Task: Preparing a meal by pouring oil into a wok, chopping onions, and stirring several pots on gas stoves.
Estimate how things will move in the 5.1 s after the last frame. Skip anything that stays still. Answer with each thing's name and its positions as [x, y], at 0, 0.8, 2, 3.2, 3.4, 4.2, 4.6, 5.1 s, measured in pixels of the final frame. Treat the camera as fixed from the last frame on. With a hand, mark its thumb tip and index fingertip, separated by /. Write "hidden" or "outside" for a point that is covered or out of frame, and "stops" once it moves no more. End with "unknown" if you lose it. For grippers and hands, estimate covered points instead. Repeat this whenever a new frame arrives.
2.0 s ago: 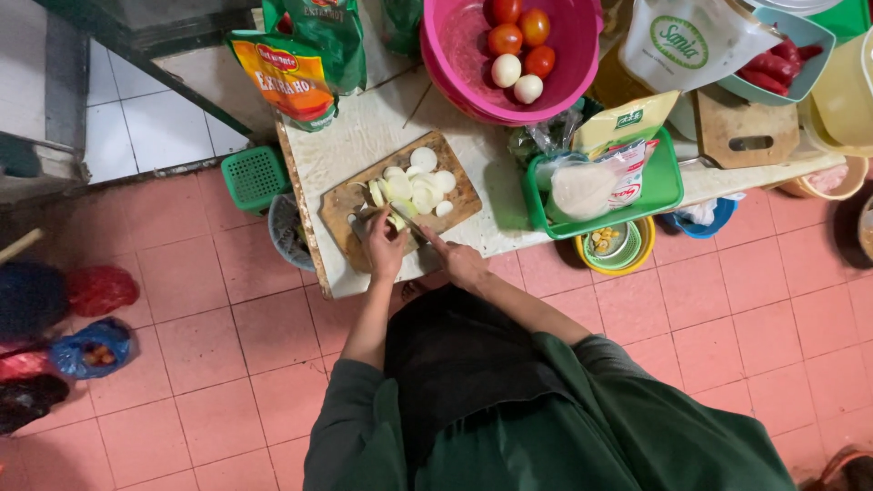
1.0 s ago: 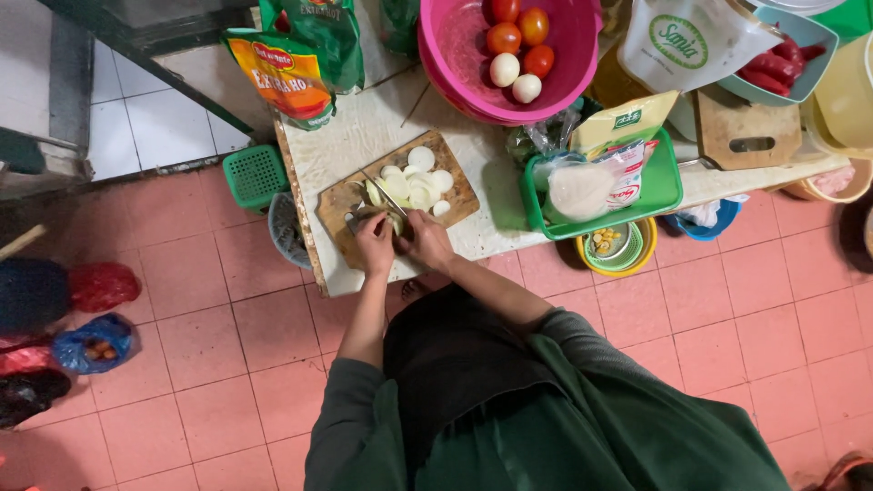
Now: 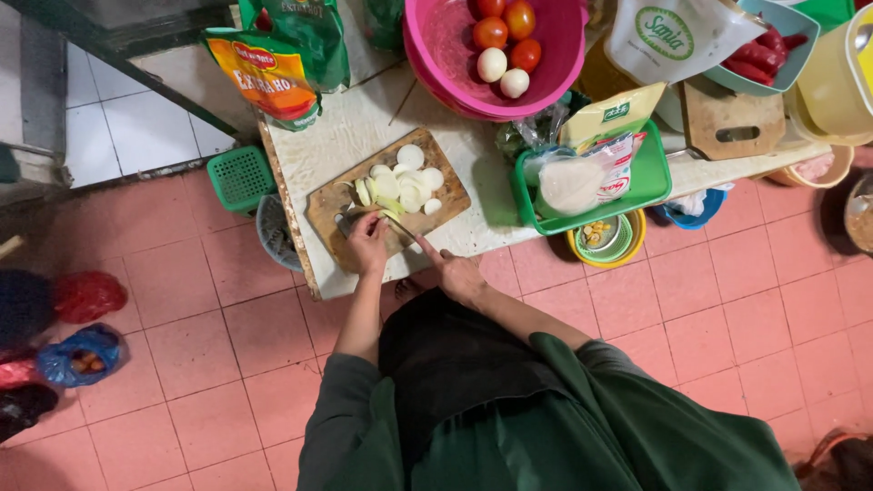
red-handled kitchen knife: [408, 233] [421, 231] [473, 199] [416, 226] [410, 232] [407, 232] [415, 239] [396, 222]
small peeled white onion: [491, 64] [491, 64] [489, 59] [369, 221] [370, 220] [372, 221] [357, 235] [368, 220]
left hand: [384, 220]/[378, 213] [379, 217]/[371, 213] [518, 76]/[527, 73] [382, 226]/[361, 208] [382, 222]/[363, 208] [384, 221]/[367, 210] [369, 234]/[350, 225] [378, 224]/[357, 212]
right hand: [445, 271]/[421, 233] [445, 251]/[430, 220] [485, 224]/[476, 191] [431, 256]/[414, 217] [427, 269]/[415, 226] [427, 266]/[408, 222] [418, 249]/[414, 217] [401, 238]/[400, 204]

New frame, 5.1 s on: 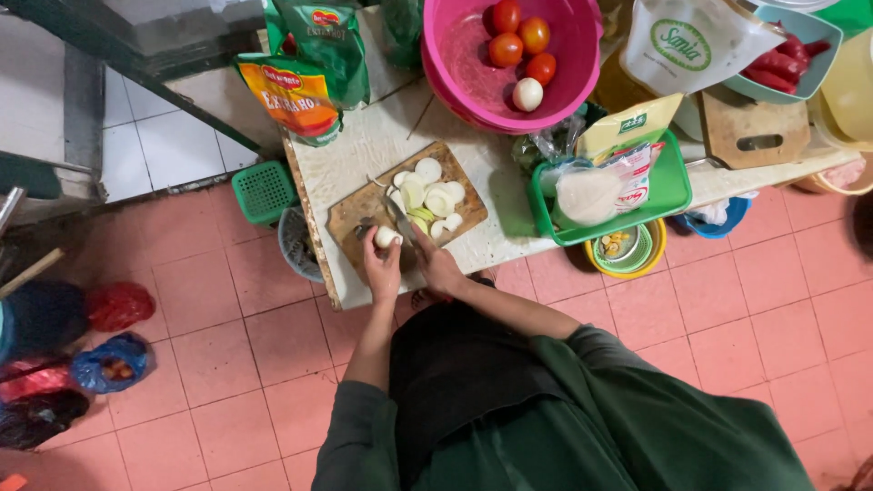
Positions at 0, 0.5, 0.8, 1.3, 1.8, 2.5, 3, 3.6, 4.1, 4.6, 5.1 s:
left hand: [396, 241]/[376, 229] [395, 235]/[382, 226] [394, 237]/[382, 229] [394, 234]/[379, 225] [391, 237]/[378, 231] [408, 258]/[397, 243] [404, 246]/[388, 240] stops
right hand: [418, 255]/[418, 221] [438, 288]/[430, 247] [438, 284]/[423, 242] [442, 278]/[425, 238] [427, 286]/[413, 238] [446, 270]/[425, 238] [444, 280]/[425, 242] [439, 276]/[422, 242] stops

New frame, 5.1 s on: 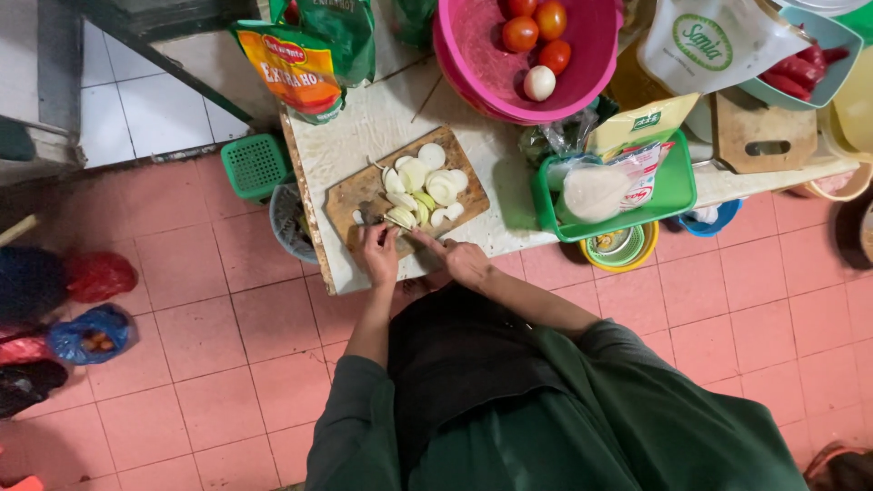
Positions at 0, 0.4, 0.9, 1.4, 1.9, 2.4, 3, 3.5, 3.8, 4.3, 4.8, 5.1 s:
red-handled kitchen knife: [416, 235] [418, 237] [418, 238] [420, 236] [485, 223] [498, 197] [504, 208] [610, 359] [707, 478] outside outside outside
wooden cutting board: [406, 194] [406, 194] [406, 194] [406, 194] [406, 201] [401, 225] [431, 277] [535, 285] [625, 291] [792, 378] outside outside
pile of onion slices: [423, 187] [423, 187] [423, 187] [423, 187] [423, 191] [417, 213] [445, 266] [562, 279] [650, 302] [829, 413] outside outside
left hand: [395, 227]/[386, 227] [393, 229]/[386, 227] [392, 230]/[385, 228] [389, 229]/[385, 227] [369, 238]/[337, 229] [359, 251]/[352, 242] [385, 319]/[386, 311] [493, 305]/[496, 310] [610, 288]/[606, 297] [813, 349]/[806, 355] outside outside
right hand: [443, 263]/[417, 228] [452, 261]/[421, 229] [452, 263]/[422, 232] [450, 262]/[423, 228] [488, 252]/[485, 220] [506, 220]/[508, 196] [505, 247]/[499, 224] [618, 384]/[619, 379] [695, 481]/[686, 488] outside outside outside

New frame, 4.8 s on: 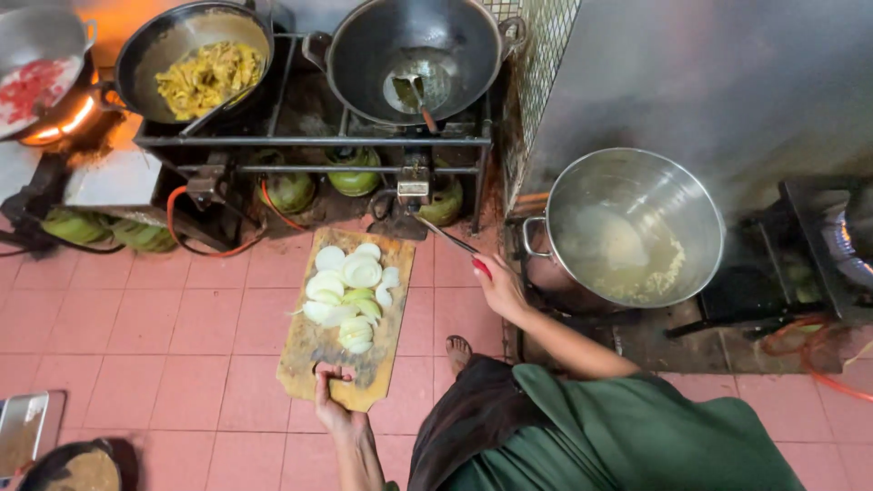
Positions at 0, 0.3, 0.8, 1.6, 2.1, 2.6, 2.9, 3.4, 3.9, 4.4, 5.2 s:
red-handled kitchen knife: [462, 245] [404, 178] [376, 99] [384, 97] [336, 116] [310, 112] [308, 115] [298, 123] [295, 119] [296, 118] [298, 136]
wooden cutting board: [348, 316] [344, 193] [335, 94] [311, 76] [321, 122] [295, 118] [292, 122] [281, 133] [279, 130] [278, 130] [281, 150]
pile of onion slices: [349, 293] [349, 172] [357, 67] [395, 53] [395, 53] [395, 53] [395, 53] [404, 49] [398, 45] [384, 43] [417, 59]
metal spatula with brown wooden handle: [420, 102] [420, 102] [420, 102] [420, 102] [420, 102] [432, 80] [469, 57] [430, 77] [457, 73] [455, 61] [449, 64]
left hand: [317, 375]/[325, 372] [310, 231]/[315, 230] [311, 90]/[312, 90] [279, 80]/[283, 80] [277, 143]/[283, 141] [252, 145]/[257, 144] [252, 152]/[257, 152] [245, 165]/[250, 163] [244, 161]/[248, 160] [245, 162]/[250, 161] [249, 185]/[253, 182]
right hand: [477, 271]/[476, 256] [419, 195]/[414, 173] [388, 114]/[382, 98] [387, 113]/[388, 95] [381, 101]/[387, 86] [446, 105]/[446, 89] [481, 60]/[488, 67] [455, 95]/[457, 100] [486, 69]/[489, 76] [481, 62]/[479, 59] [474, 89]/[475, 91]

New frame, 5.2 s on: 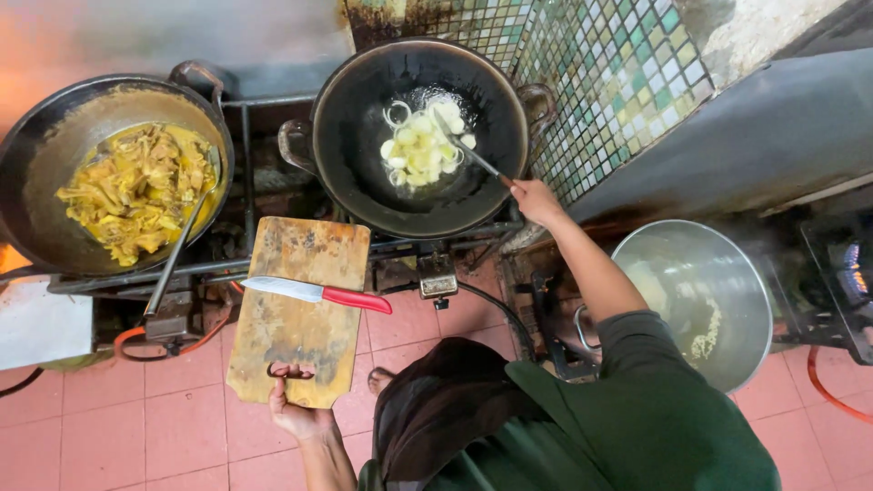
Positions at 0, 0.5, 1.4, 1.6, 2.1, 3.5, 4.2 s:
red-handled kitchen knife: [319, 293] [224, 406] outside outside outside outside outside
wooden cutting board: [299, 311] [207, 429] outside outside outside outside outside
pile of onion slices: [424, 142] [408, 159] stops
metal spatula with brown wooden handle: [473, 155] [425, 217] hidden hidden hidden hidden hidden
left hand: [279, 382]/[282, 375] outside outside outside outside outside outside
right hand: [512, 189]/[508, 185] [417, 249]/[415, 228] outside outside outside outside outside

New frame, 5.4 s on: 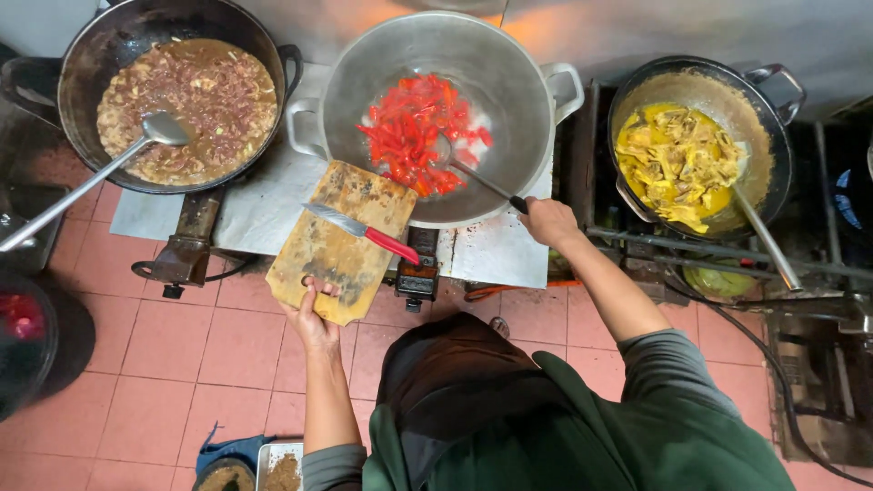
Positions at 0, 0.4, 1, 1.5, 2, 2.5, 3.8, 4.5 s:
red-handled kitchen knife: [363, 230] [368, 232] [368, 237] [368, 239] [347, 268] [352, 268] [345, 269] [344, 274]
wooden cutting board: [342, 241] [348, 241] [348, 241] [346, 240] [325, 270] [330, 271] [323, 273] [321, 276]
metal spatula with black handle: [482, 179] [489, 157] [494, 182] [491, 145] [519, 192] [459, 174] [485, 150] [495, 149]
left hand: [313, 287]/[282, 274] [321, 283]/[267, 285] [315, 277]/[284, 257] [311, 284]/[276, 250] [294, 319]/[252, 287] [298, 319]/[260, 289] [294, 324]/[253, 296] [293, 327]/[251, 299]
right hand: [520, 219]/[529, 211] [549, 214]/[556, 190] [528, 221]/[537, 216] [552, 206]/[560, 179] [564, 205]/[571, 200] [501, 206]/[500, 206] [529, 200]/[528, 180] [521, 187]/[524, 169]

